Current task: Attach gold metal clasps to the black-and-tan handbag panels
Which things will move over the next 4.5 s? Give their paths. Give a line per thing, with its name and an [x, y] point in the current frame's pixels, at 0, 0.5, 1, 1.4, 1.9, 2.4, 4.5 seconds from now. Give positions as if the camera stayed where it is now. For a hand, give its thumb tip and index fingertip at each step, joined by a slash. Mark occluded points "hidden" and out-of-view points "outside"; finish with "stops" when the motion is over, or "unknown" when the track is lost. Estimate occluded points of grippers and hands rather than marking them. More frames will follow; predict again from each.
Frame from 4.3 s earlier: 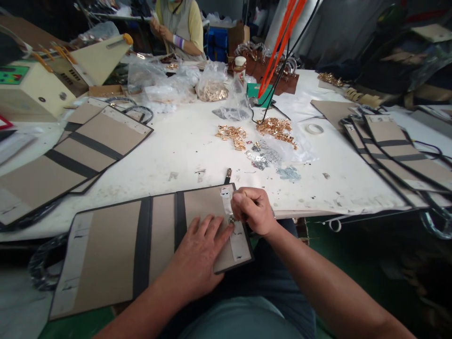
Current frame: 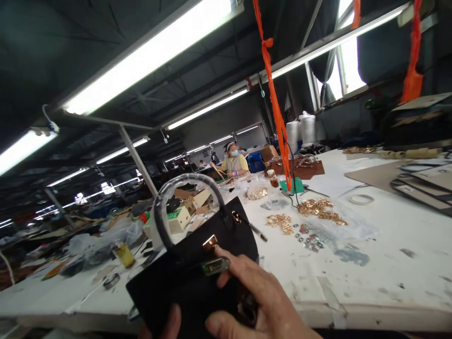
black-and-tan handbag panel: [194, 278] [258, 249] [322, 308] [349, 328] [344, 314] [339, 308] [370, 331]
tape-wrapped hand tool: hidden hidden hidden hidden [284, 266] [283, 278] [288, 270]
right hand: [212, 338]/[214, 258] outside/[202, 278] [259, 262]/[254, 244] [286, 269]/[287, 264] [286, 250]/[291, 264] [286, 254]/[293, 272] [288, 276]/[285, 273]

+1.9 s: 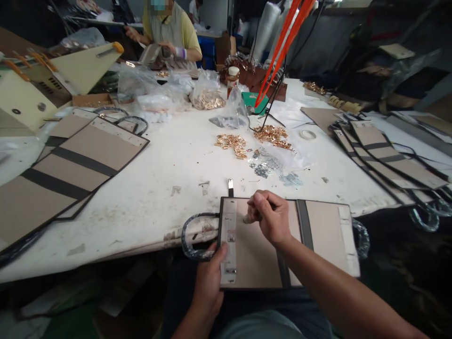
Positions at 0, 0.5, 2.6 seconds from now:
black-and-tan handbag panel: [290, 243] [289, 242] [298, 247]
tape-wrapped hand tool: [250, 216] [242, 227] [236, 204]
right hand: [259, 195]/[258, 211] [254, 197]/[256, 218] [235, 211]/[231, 207]

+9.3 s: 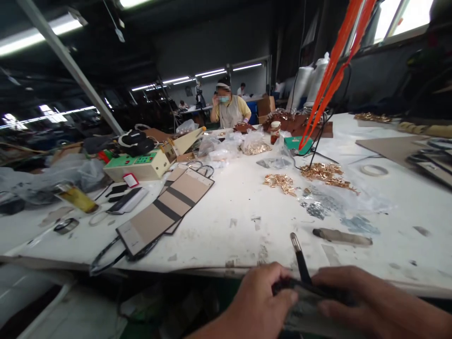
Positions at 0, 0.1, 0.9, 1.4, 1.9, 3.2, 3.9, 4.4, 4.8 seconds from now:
black-and-tan handbag panel: [325, 320] [350, 310] [361, 301] [367, 301] [369, 298] [339, 292] [359, 300] [355, 301] [353, 301]
small silver backing plate: hidden hidden hidden hidden hidden hidden [367, 211] [279, 240] [278, 239]
left hand: [291, 299]/[293, 295] [286, 272]/[286, 267] [275, 238]/[277, 233] [281, 246]/[280, 236] [278, 246]/[279, 239] [274, 250]/[277, 235] [275, 253]/[277, 237] stops
right hand: [327, 306]/[313, 286] [304, 272]/[297, 269] [285, 231]/[281, 225] [287, 236]/[284, 233] [293, 247]/[287, 242] unknown

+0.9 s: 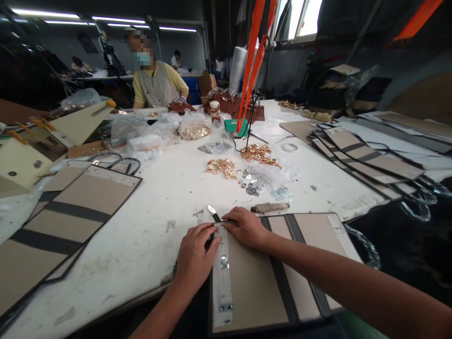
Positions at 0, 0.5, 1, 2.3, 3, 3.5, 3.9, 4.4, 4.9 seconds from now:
black-and-tan handbag panel: [286, 268] [289, 266] [291, 264] [272, 264] [285, 269] [282, 271] stops
small silver backing plate: hidden hidden hidden hidden [286, 187] [220, 238] stops
left hand: [216, 237]/[218, 230] [222, 243]/[221, 232] [219, 244]/[220, 235] [216, 250]/[218, 232] [217, 253]/[219, 234] [218, 253]/[218, 235] [218, 254]/[218, 236] [217, 254]/[219, 236] [218, 248]/[219, 235]
right hand: [226, 225]/[222, 219] [228, 229]/[225, 227] [233, 241]/[227, 237] unknown

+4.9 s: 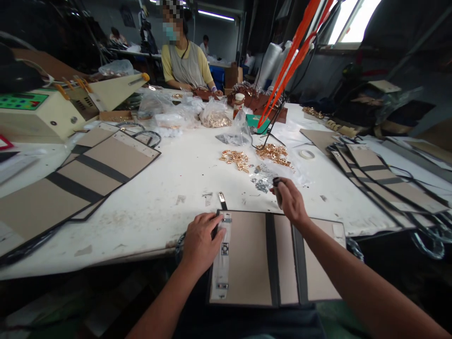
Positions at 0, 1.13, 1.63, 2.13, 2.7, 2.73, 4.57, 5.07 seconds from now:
black-and-tan handbag panel: [278, 259] [283, 261] [288, 262] [292, 264] [287, 262] [289, 265] [388, 173] [388, 173]
black-and-tan handbag panel: [76, 184] [76, 184] [76, 184] [76, 184] [76, 184] [76, 184] [72, 167] [50, 168]
tape-wrapped hand tool: [278, 192] [238, 210] [212, 198] [215, 210] [228, 203] [231, 202] [286, 194] [263, 202]
left hand: [221, 227]/[224, 217] [223, 215]/[217, 218] unknown
right hand: [279, 183]/[272, 182] [226, 205]/[231, 219] [197, 198]/[211, 211] [211, 205]/[220, 220] [228, 198]/[234, 214] [227, 198]/[234, 214] [268, 186]/[268, 198] [248, 203]/[250, 210]

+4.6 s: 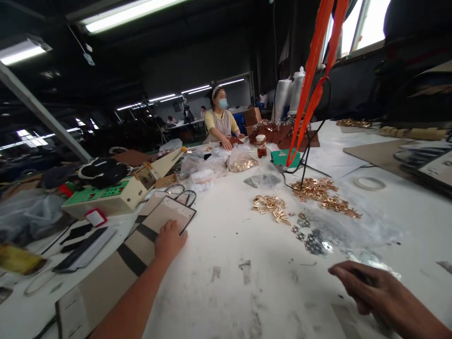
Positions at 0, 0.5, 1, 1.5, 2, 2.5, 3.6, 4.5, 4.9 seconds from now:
black-and-tan handbag panel: [131, 259] [118, 262] outside outside outside outside outside outside outside
tape-wrapped hand tool: [371, 287] [332, 291] outside outside outside outside hidden hidden [406, 262]
left hand: [183, 231]/[176, 222] [170, 225]/[169, 224] [167, 285]/[184, 263] outside/[242, 311] [305, 280]/[296, 289] [302, 293]/[295, 264] [286, 330]/[288, 301] [287, 327]/[288, 299] [286, 326]/[287, 297]
right hand: [331, 264]/[336, 277] [305, 286]/[311, 295] [286, 298]/[277, 295] outside outside outside [308, 332]/[300, 307] [307, 336]/[303, 318] [395, 262]/[385, 253]

